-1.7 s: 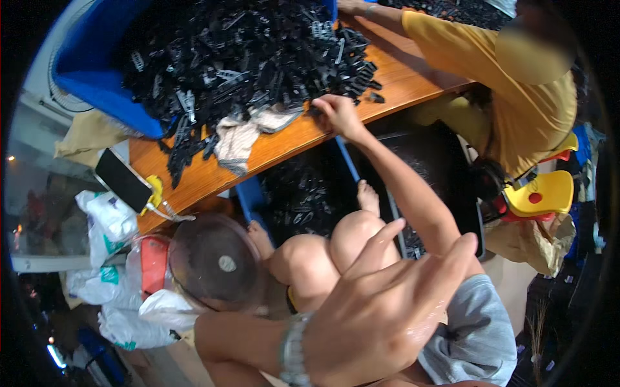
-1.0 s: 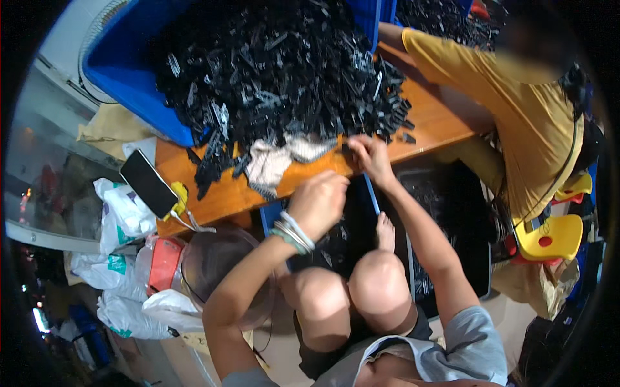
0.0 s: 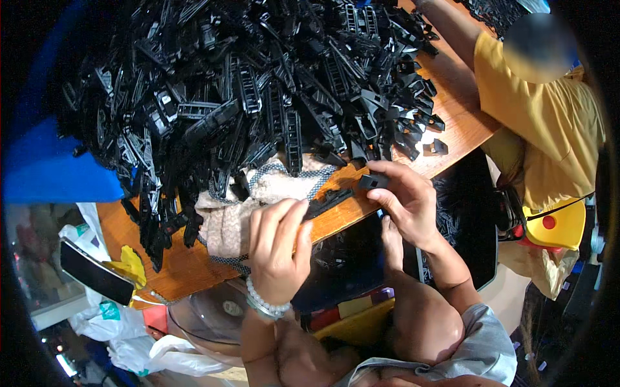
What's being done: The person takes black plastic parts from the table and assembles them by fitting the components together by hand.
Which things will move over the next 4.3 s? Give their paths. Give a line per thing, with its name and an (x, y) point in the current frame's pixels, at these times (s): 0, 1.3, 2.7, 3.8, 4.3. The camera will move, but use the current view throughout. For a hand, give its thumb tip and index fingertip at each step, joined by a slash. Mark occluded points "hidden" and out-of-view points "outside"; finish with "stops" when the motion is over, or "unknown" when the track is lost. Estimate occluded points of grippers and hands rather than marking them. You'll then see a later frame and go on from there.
long black plastic part: (327, 201) (324, 205) (339, 213) (334, 219) hidden
small black plastic cap: (373, 182) (337, 280) (384, 192) (349, 218) hidden
left hand: (304, 222)/(304, 203) (307, 229)/(315, 247) (336, 228)/(339, 218) (330, 224)/(334, 210) (309, 220)/(304, 207)
right hand: (367, 194)/(367, 165) (339, 290)/(330, 261) (379, 203)/(385, 178) (356, 228)/(355, 206) (388, 234)/(385, 214)

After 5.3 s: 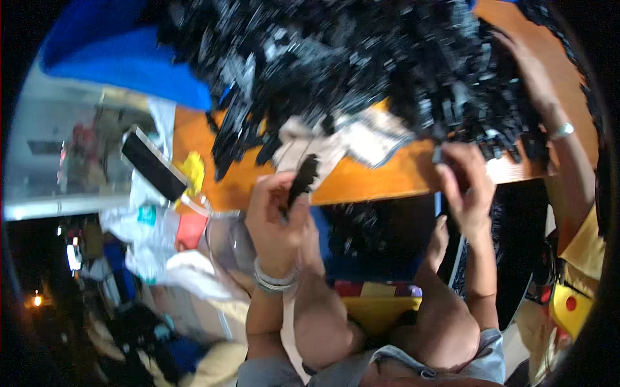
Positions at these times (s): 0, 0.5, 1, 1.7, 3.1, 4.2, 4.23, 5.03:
long black plastic part: (303, 180) (261, 263) (271, 251) (382, 171) hidden hidden hidden hidden
small black plastic cap: (439, 155) (438, 146) (439, 160) (420, 172) hidden hidden hidden hidden
left hand: (302, 196)/(290, 177) (262, 265)/(258, 258) (271, 255)/(267, 247) (374, 184)/(371, 168) (185, 89)/(215, 70) (342, 179)/(349, 172) (356, 159)/(366, 148) (385, 136)/(384, 126)
right hand: (438, 168)/(445, 150) (443, 156)/(443, 139) (441, 168)/(444, 151) (424, 182)/(422, 161) (473, 267)/(465, 262) (509, 140)/(531, 118) (508, 146)/(528, 124) (435, 176)/(437, 162)

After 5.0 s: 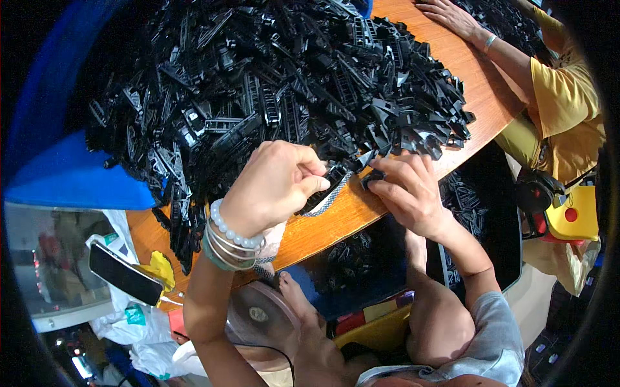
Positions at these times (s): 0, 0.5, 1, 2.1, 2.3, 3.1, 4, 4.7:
long black plastic part: (325, 187) (261, 301) (262, 303) (342, 269) hidden hidden hidden hidden
small black plastic cap: (372, 180) (356, 194) (355, 194) hidden hidden hidden hidden hidden
long black plastic part: hidden hidden hidden hidden hidden (306, 157) (257, 329) (334, 213)
small black plastic cap: hidden hidden hidden hidden (368, 164) (363, 186) (371, 174) (367, 185)
left hand: (320, 182)/(316, 173) (259, 301)/(251, 297) (268, 309)/(263, 310) (312, 233)/(302, 219) (298, 200)/(296, 189) (294, 181)/(289, 179) (256, 333)/(251, 325) (329, 223)/(327, 208)
right hand: (380, 195)/(376, 183) (364, 199)/(355, 180) (368, 199)/(366, 183) (361, 237)/(353, 222) (373, 176)/(363, 156) (365, 193)/(356, 176) (373, 183)/(363, 164) (366, 196)/(363, 173)

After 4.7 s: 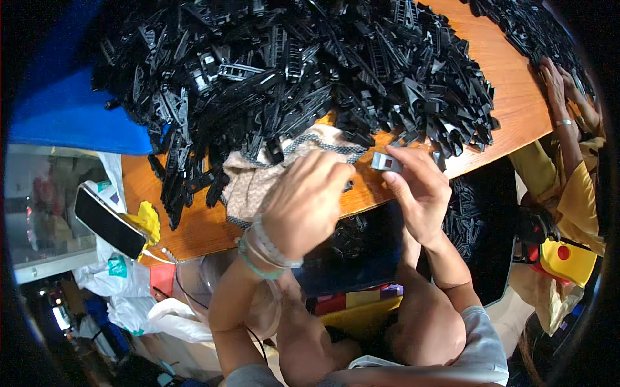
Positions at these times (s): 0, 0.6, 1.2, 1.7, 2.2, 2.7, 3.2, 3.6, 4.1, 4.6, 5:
long black plastic part: (346, 185) (316, 195) hidden hidden hidden hidden hidden hidden hidden hidden hidden
small black plastic cap: (386, 163) (333, 191) hidden hidden hidden hidden hidden hidden hidden hidden hidden
long black plastic part: hidden hidden (310, 111) (296, 133) (243, 278) (244, 287) (226, 278) (232, 285) (281, 262) (326, 189) (330, 190)
small black plastic cap: hidden hidden (355, 143) (386, 136) (375, 146) (404, 130) (403, 132) (400, 135) (405, 140) (368, 178) (355, 187)
left hand: (338, 194)/(340, 178) (315, 203)/(314, 189) (296, 108)/(278, 98) (274, 167)/(258, 151) (242, 268)/(241, 259) (230, 291)/(226, 284) (227, 283)/(223, 277) (234, 290)/(232, 284) (260, 258)/(246, 240) (321, 200)/(310, 186) (318, 197)/(313, 183)
right hand: (382, 174)/(385, 149) (343, 199)/(339, 183) (363, 154)/(363, 138) (386, 147)/(391, 137) (383, 153)/(379, 139) (412, 136)/(402, 122) (412, 136)/(402, 121) (408, 138)/(397, 121) (414, 150)/(405, 128) (372, 191)/(368, 164) (369, 196)/(358, 175)

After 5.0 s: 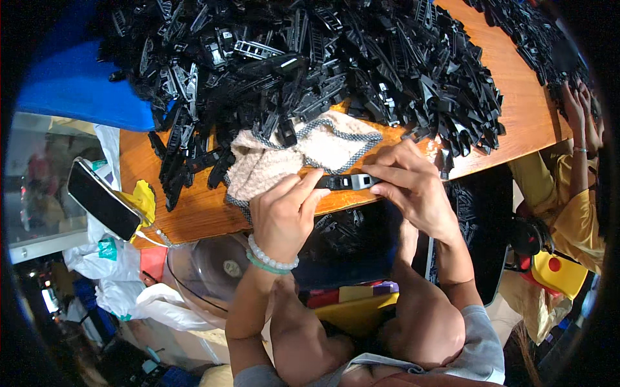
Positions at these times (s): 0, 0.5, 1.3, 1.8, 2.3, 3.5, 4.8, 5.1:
long black plastic part: (335, 182) (330, 198) hidden hidden hidden hidden hidden hidden
small black plastic cap: (360, 181) (352, 200) hidden hidden hidden hidden hidden hidden
small black plastic cap: hidden (411, 138) (411, 138) (411, 138) (411, 138) (411, 138) (411, 138) (385, 173)
left hand: (322, 189)/(317, 174) (326, 200)/(324, 175) (299, 214)/(293, 175) (262, 208)/(278, 170) (292, 251)/(273, 234) (232, 291)/(220, 280) (332, 105)/(336, 96) (332, 110)/(330, 105)
right hand: (374, 191)/(365, 168) (362, 220)/(357, 198) (451, 315)/(475, 283) (405, 219)/(407, 216) (347, 324)/(332, 323) outside/(258, 380) (426, 160)/(422, 139) (397, 186)/(396, 171)

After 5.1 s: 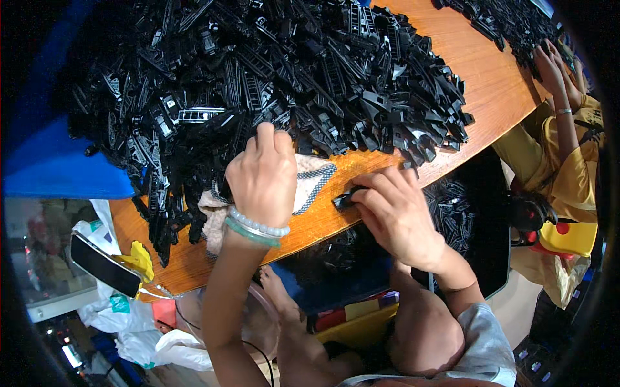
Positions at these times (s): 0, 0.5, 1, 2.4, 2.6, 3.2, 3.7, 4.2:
long black plastic part: (276, 126) (198, 291) (231, 311) (300, 229) hidden hidden hidden hidden
small black plastic cap: (346, 199) (347, 180) (338, 180) (320, 226) hidden hidden hidden hidden
long black plastic part: hidden hidden hidden hidden hidden (301, 209) (306, 224) (296, 225)
small black plastic cap: hidden hidden hidden hidden hidden (372, 141) (338, 184) (319, 222)
left hand: (284, 148)/(280, 145) (202, 298)/(192, 293) (224, 314)/(216, 308) (308, 237)/(296, 214) (283, 208)/(270, 184) (295, 221)/(293, 218) (291, 234)/(284, 221) (288, 235)/(284, 222)
right hand: (364, 207)/(358, 194) (357, 184)/(337, 163) (358, 174)/(344, 159) (335, 237)/(325, 217) (343, 213)/(343, 197) (361, 151)/(361, 137) (346, 193)/(335, 175) (332, 235)/(317, 211)

